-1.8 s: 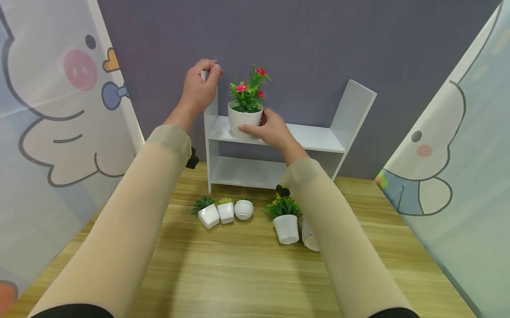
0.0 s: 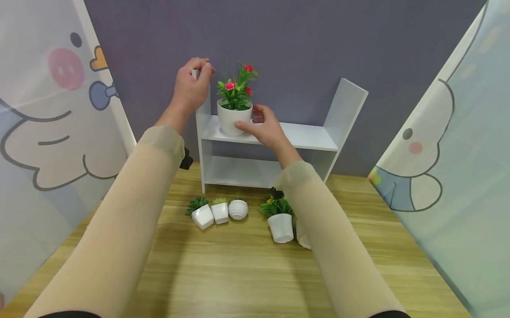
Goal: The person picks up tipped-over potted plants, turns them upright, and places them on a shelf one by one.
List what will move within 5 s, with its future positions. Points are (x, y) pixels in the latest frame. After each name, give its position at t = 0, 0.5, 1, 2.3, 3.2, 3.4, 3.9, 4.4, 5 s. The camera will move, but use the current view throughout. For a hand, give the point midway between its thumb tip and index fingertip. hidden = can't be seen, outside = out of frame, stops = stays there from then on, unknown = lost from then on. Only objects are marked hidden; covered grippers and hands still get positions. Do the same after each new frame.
sunflowers in ribbed white pot: (301, 236) (301, 236) (301, 236) (301, 236) (318, 230) (318, 230) (321, 233) (325, 235) (325, 236)
right hand: (244, 111) (273, 131) (311, 180) (329, 228) (324, 226) (323, 228) (326, 232) (330, 238) (330, 238)

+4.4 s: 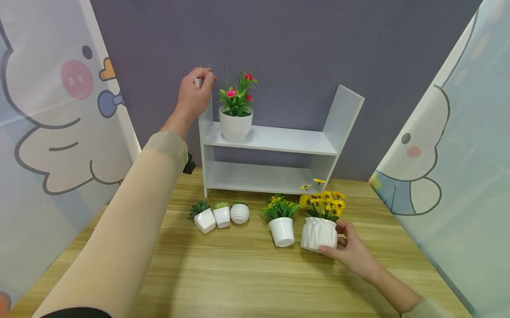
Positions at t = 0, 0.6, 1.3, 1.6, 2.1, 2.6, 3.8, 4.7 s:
right hand: (330, 240) (330, 241) (329, 237) (328, 233) (329, 230) (329, 231) (327, 229) (323, 229)

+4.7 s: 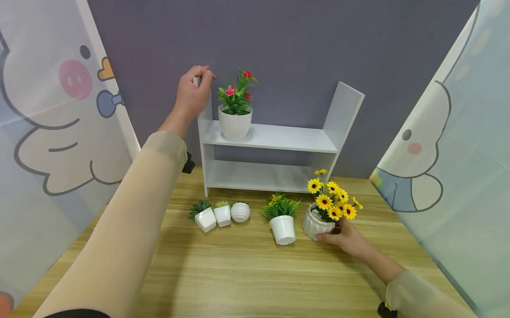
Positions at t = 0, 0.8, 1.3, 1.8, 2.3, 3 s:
sunflowers in ribbed white pot: (320, 219) (323, 214) (320, 204) (313, 191) (308, 173) (294, 149)
right hand: (324, 227) (328, 221) (324, 207) (317, 197) (311, 177) (297, 152)

